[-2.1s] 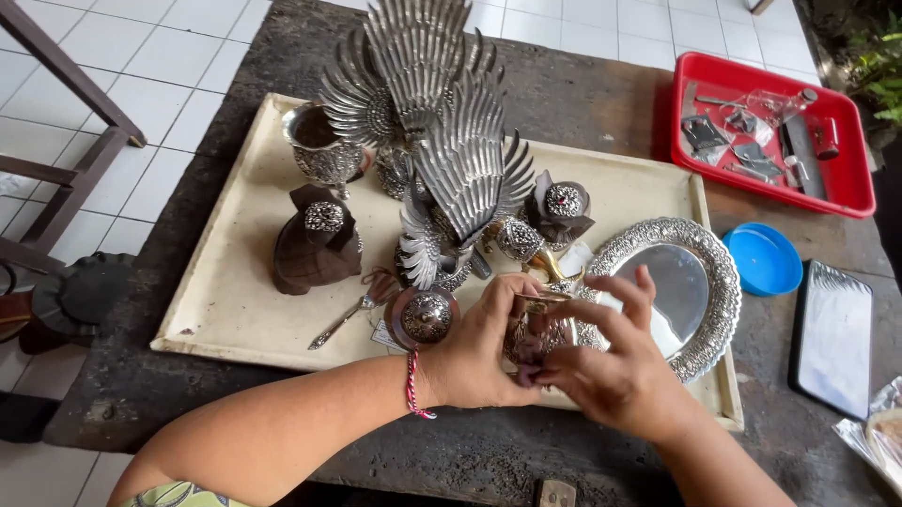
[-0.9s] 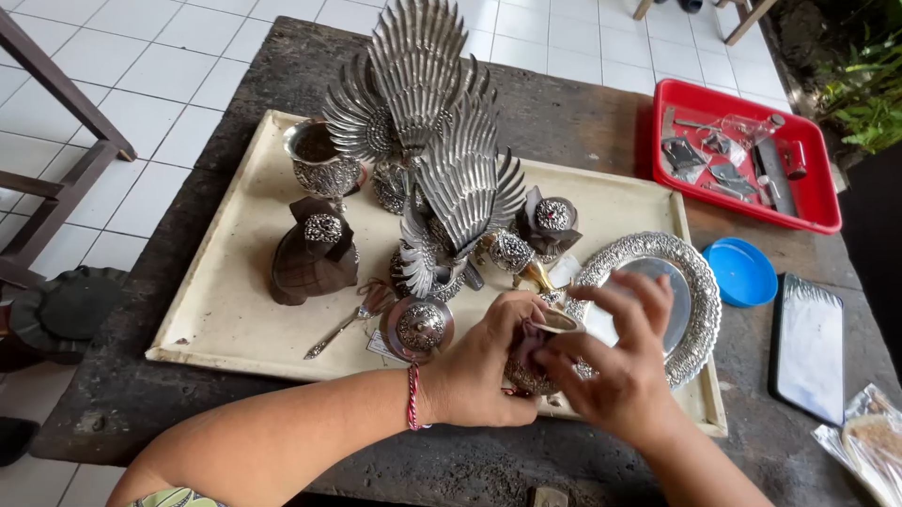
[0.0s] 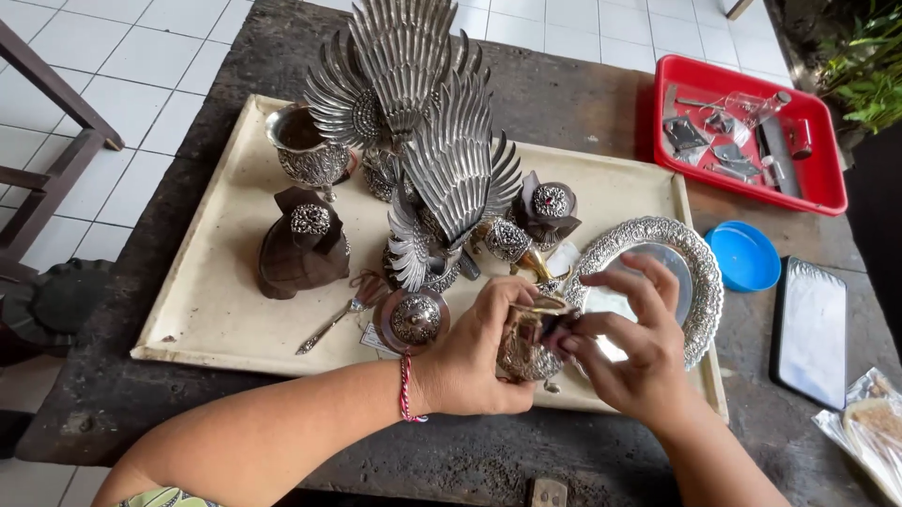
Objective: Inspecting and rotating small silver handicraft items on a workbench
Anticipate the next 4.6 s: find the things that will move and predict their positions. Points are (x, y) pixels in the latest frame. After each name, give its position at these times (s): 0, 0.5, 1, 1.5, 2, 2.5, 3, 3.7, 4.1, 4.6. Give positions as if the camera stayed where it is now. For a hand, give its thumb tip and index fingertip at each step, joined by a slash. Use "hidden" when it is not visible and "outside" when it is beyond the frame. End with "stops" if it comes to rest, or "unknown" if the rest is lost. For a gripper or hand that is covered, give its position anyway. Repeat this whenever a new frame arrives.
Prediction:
small maroon polishing cloth: (558, 334) (547, 364) (504, 371) (511, 372) (559, 350) (561, 342) (510, 377) (558, 364) (554, 357) (536, 369)
left hand: (534, 386)/(529, 305) (537, 396)/(535, 308) (535, 394)/(529, 305) (545, 399)/(529, 298) (534, 382)/(531, 303) (529, 391)/(532, 302) (538, 387)/(528, 298) (532, 376)/(525, 294) (539, 394)/(538, 311) (524, 388)/(539, 321)
right hand: (569, 333)/(584, 332) (550, 374)/(564, 356) (519, 380)/(517, 368) (525, 383)/(534, 364) (566, 338)/(578, 333) (565, 349)/(580, 334) (526, 372)/(530, 372) (555, 370)/(574, 350) (558, 362)/(575, 338) (539, 374)/(557, 355)

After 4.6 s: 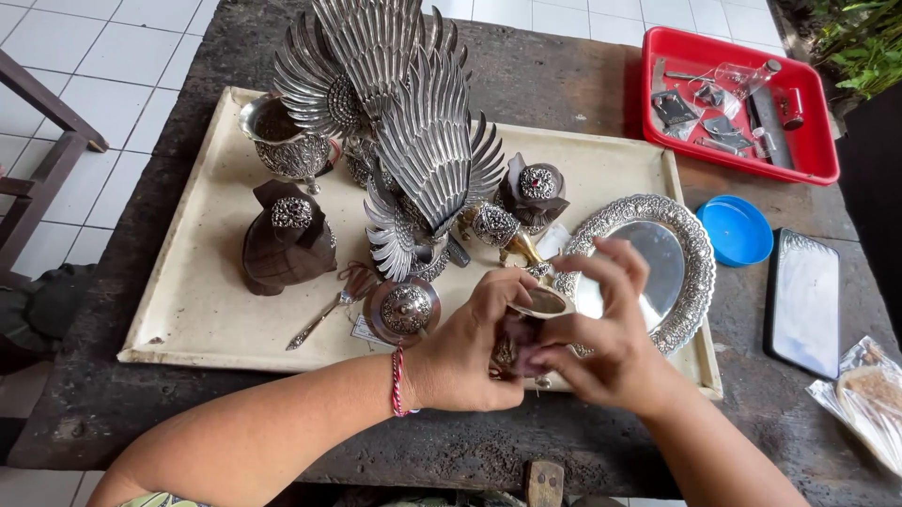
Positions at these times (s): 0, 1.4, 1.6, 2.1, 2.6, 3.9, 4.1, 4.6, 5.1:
small maroon polishing cloth: (526, 353) (538, 344) (556, 339) (578, 285) (569, 321) (536, 352) (508, 363) (549, 330) (506, 354)
left hand: (515, 373)/(526, 306) (524, 383)/(523, 287) (517, 365)/(511, 292) (513, 373)/(515, 304) (531, 400)/(525, 286) (514, 368)/(525, 294) (527, 375)/(515, 301) (524, 378)/(519, 295) (521, 370)/(521, 292)
right hand: (529, 359)/(547, 338) (553, 349)/(551, 340) (553, 338)/(566, 318) (581, 289)/(590, 289) (574, 314)/(569, 316) (533, 357)/(537, 343) (521, 373)/(530, 359) (550, 330)/(560, 312) (519, 358)/(529, 338)

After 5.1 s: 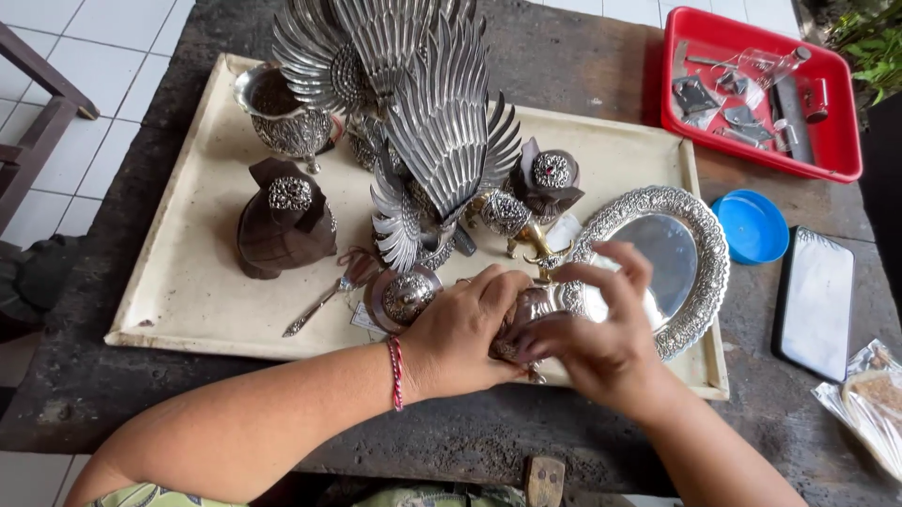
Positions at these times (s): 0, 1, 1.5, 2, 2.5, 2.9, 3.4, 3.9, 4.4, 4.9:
small maroon polishing cloth: (512, 348) (541, 352) (559, 323) (534, 345) (537, 349) (526, 340) (532, 325) (512, 352) (514, 359) (558, 334)
left hand: (525, 364)/(530, 284) (523, 371)/(520, 294) (518, 366)/(518, 296) (517, 365)/(518, 300) (522, 368)/(522, 294) (519, 371)/(522, 291) (520, 374)/(523, 291) (536, 367)/(525, 286) (527, 367)/(527, 286) (517, 368)/(518, 297)
right hand: (526, 353)/(537, 333) (543, 365)/(552, 343) (554, 331)/(560, 311) (533, 350)/(542, 329) (537, 348)/(547, 346) (531, 348)/(538, 346) (537, 321)/(548, 327) (523, 363)/(537, 357) (527, 373)/(539, 349) (554, 338)/(568, 319)

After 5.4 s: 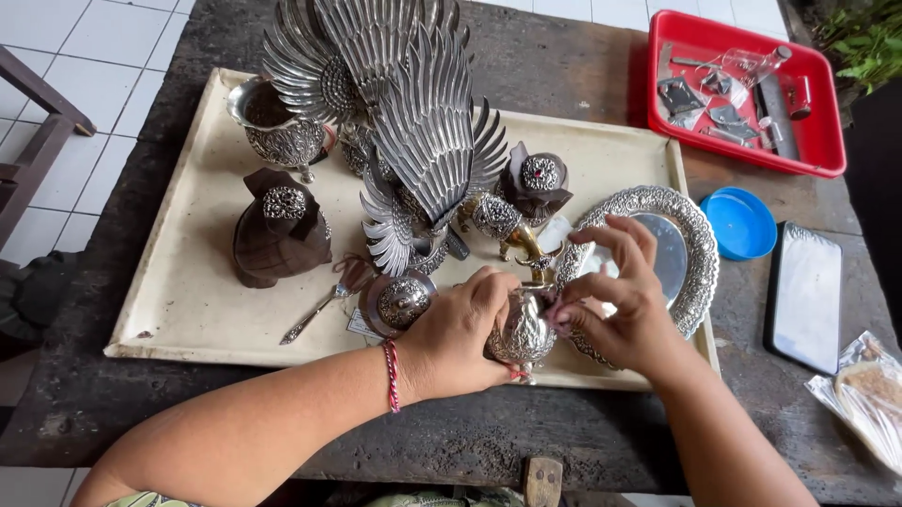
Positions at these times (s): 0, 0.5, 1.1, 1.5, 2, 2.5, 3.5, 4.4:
small ornate silver footed cup: (521, 328) (519, 324) (522, 323) (524, 329) (520, 328) (514, 309) (520, 320) (509, 318)
small maroon polishing cloth: (558, 314) (532, 356) (551, 345) (541, 303) (553, 312) (511, 354) (549, 317) (524, 346)
left hand: (513, 366)/(510, 302) (522, 366)/(513, 297) (506, 367)/(512, 295) (509, 368)/(510, 303) (519, 369)/(508, 313) (528, 353)/(497, 287) (533, 432)/(505, 298) (523, 373)/(500, 277)
right hand: (549, 316)/(566, 301) (523, 363)/(538, 339) (546, 349)/(561, 330) (543, 305)/(564, 297) (547, 317)/(566, 306) (512, 364)/(526, 339) (558, 331)/(569, 312) (530, 343)/(540, 335)

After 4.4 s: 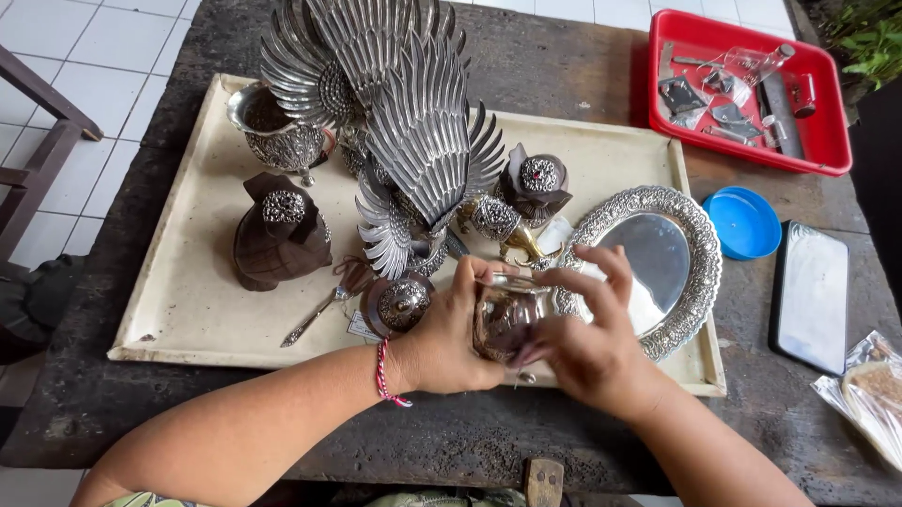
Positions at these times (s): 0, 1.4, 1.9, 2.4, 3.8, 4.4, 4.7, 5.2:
small maroon polishing cloth: (526, 349) (544, 311) (493, 352) (495, 353) (554, 305) (545, 343) (521, 361) (551, 335)
left hand: (525, 377)/(502, 281) (499, 358)/(491, 284) (527, 367)/(487, 286) (523, 369)/(494, 276) (500, 361)/(494, 286) (523, 370)/(503, 290) (537, 374)/(508, 296) (518, 368)/(506, 294)
right hand: (531, 347)/(541, 339) (541, 324)/(557, 302) (506, 360)/(527, 349) (512, 363)/(525, 343) (548, 307)/(564, 298) (538, 348)/(549, 327) (523, 373)/(542, 351) (545, 336)/(565, 317)

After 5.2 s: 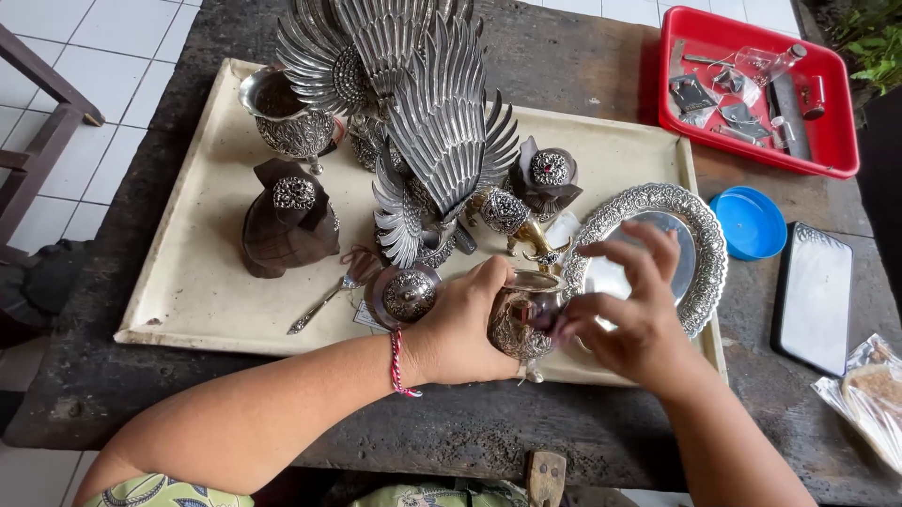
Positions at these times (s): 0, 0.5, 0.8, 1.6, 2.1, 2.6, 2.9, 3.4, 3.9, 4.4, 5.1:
small maroon polishing cloth: (560, 327) (549, 335) (555, 307) (566, 291) (570, 313) (566, 323) (548, 343) (567, 326) (529, 350) (563, 315) (524, 342)
left hand: (524, 359)/(515, 286) (528, 367)/(514, 289) (527, 357)/(517, 284) (525, 361)/(516, 295) (530, 345)/(523, 266) (548, 366)/(529, 285) (547, 366)/(530, 283) (539, 365)/(531, 280) stops
right hand: (553, 327)/(573, 309) (541, 340)/(560, 320) (572, 299)/(579, 301) (568, 281)/(586, 280) (571, 319)/(583, 307) (575, 324)/(584, 312) (552, 355)/(563, 332) (572, 336)/(581, 315) (534, 356)/(542, 346) (554, 336)/(562, 316) (531, 344)/(543, 330)

